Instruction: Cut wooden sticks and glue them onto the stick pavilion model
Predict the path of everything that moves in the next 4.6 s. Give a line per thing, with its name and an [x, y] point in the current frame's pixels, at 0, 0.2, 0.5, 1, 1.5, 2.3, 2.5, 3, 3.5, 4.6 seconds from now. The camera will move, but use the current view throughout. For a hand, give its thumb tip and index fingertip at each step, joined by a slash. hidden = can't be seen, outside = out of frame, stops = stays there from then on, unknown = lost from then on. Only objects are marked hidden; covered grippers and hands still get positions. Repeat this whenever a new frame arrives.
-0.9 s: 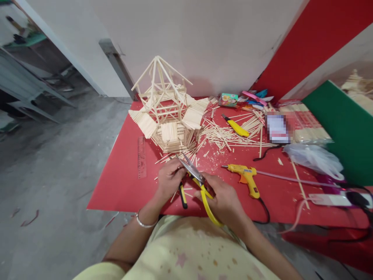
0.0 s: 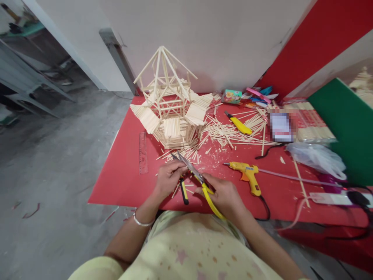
scissors with yellow and red handles: [202, 182] [211, 178] [215, 178] stops
yellow hot glue gun: [247, 173] [247, 173] [247, 173] [247, 171] [264, 154] [203, 113] [197, 111] [193, 110] [192, 108] [179, 110]
short wooden stick: [186, 166] [182, 166] [180, 165] [163, 144] [159, 132] [161, 124] [162, 125] [162, 125] [163, 126] [158, 129]
left hand: [187, 167]/[188, 170] [183, 162]/[184, 164] [180, 159]/[180, 162] [165, 145]/[164, 145] [162, 132]/[164, 138] [163, 128]/[164, 136] [164, 127]/[165, 136] [163, 127]/[165, 136] [163, 128]/[165, 137] [161, 132]/[163, 141]
right hand: [200, 187]/[200, 178] [208, 182]/[212, 171] [219, 186]/[222, 174] [250, 185]/[255, 183] [252, 166]/[255, 155] [204, 126]/[206, 122] [197, 123]/[201, 113] [196, 122]/[200, 110] [190, 120]/[200, 106] [182, 120]/[185, 106]

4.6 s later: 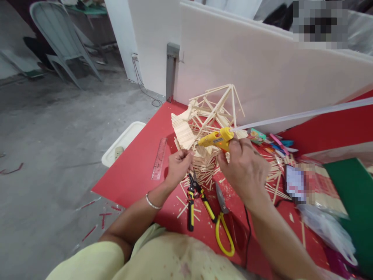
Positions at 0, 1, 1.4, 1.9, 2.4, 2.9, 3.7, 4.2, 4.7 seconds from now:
yellow hot glue gun: [220, 138] [222, 134] [223, 135] [224, 134] [225, 135] [223, 134] [226, 135] [250, 147] [284, 232]
left hand: [196, 151]/[193, 159] [196, 148]/[194, 159] [198, 148]/[194, 155] [198, 147]/[194, 154] [199, 146]/[194, 154] [198, 147]/[194, 154] [198, 146]/[194, 154] [198, 150]/[195, 159] [200, 178]/[198, 180]
right hand: [225, 150]/[231, 139] [228, 147]/[232, 133] [230, 148]/[234, 133] [228, 150]/[233, 134] [228, 149]/[235, 136] [227, 147]/[232, 134] [229, 148]/[236, 136] [244, 161]/[261, 150] [269, 235]/[279, 246]

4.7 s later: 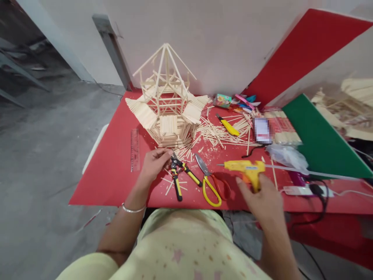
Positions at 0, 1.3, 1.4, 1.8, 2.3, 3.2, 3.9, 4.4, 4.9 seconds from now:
yellow hot glue gun: [248, 169] [232, 166] [243, 169] [239, 172] [243, 171] stops
short wooden stick: hidden hidden hidden hidden [190, 152] [157, 133] [157, 127] [157, 127] [162, 143]
left hand: [173, 153]/[174, 156] [175, 164]/[179, 162] [178, 162]/[182, 161] [184, 157]/[185, 158] [186, 154]/[186, 154] [158, 134]/[158, 140] [158, 128]/[160, 137] [159, 128]/[161, 137] [164, 150]/[163, 152]
right hand: [238, 176]/[248, 182] [232, 180]/[240, 171] [239, 183]/[248, 174] [244, 181]/[240, 180] [245, 179]/[249, 172] [172, 155]/[168, 151] [177, 159]/[172, 157] [180, 160]/[175, 158] [198, 171]/[194, 165]

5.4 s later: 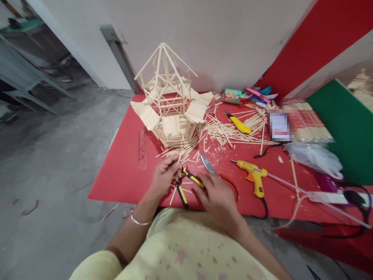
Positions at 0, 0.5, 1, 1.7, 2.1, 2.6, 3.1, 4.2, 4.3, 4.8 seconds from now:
black and yellow pliers: [184, 180] [183, 177] [208, 180] [194, 142] stops
short wooden stick: [180, 159] [165, 158] [156, 149] [155, 137] stops
left hand: [181, 165]/[181, 159] [165, 162]/[166, 164] [158, 151]/[160, 153] [157, 141]/[160, 145] stops
right hand: [194, 186]/[195, 175] [187, 194]/[189, 170] [202, 198]/[193, 182] [191, 154]/[192, 128] stops

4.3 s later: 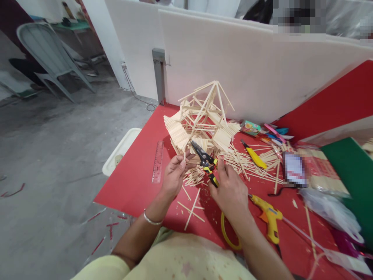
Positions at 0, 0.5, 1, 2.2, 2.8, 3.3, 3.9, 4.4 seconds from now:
black and yellow pliers: [209, 163] [208, 164] [210, 166] [266, 238] [278, 252] [253, 245] [253, 253] [254, 258]
short wooden stick: [184, 156] [184, 156] [184, 156] [211, 192] [210, 198] [207, 201] [206, 205] [207, 201]
left hand: [187, 161]/[187, 163] [187, 161]/[187, 163] [187, 161]/[186, 162] [215, 194]/[211, 195] [211, 197]/[211, 196] [209, 200]/[206, 204] [208, 201]/[207, 207] [209, 203]/[202, 210]
right hand: [213, 179]/[219, 158] [213, 180]/[219, 157] [211, 180]/[222, 158] [223, 226]/[221, 194] [224, 231]/[218, 200] [217, 234]/[208, 210] [219, 237]/[208, 215] [216, 235]/[208, 208]

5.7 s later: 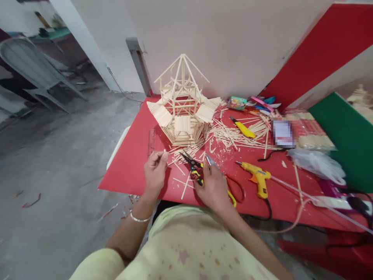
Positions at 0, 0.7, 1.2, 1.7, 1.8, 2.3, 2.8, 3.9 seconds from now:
scissors with yellow and red handles: [221, 179] [219, 176] [226, 175] [208, 174] [208, 174] [209, 174] [209, 175] [219, 158]
short wooden stick: hidden [183, 156] [194, 158] [190, 161] [189, 161] [191, 161] [191, 163] [180, 145]
right hand: [199, 179]/[206, 161] [229, 190]/[227, 175] [218, 184]/[221, 167] [206, 181]/[207, 166] [206, 181]/[206, 166] [204, 185]/[206, 168] [204, 186]/[207, 170] [211, 166]/[209, 162]

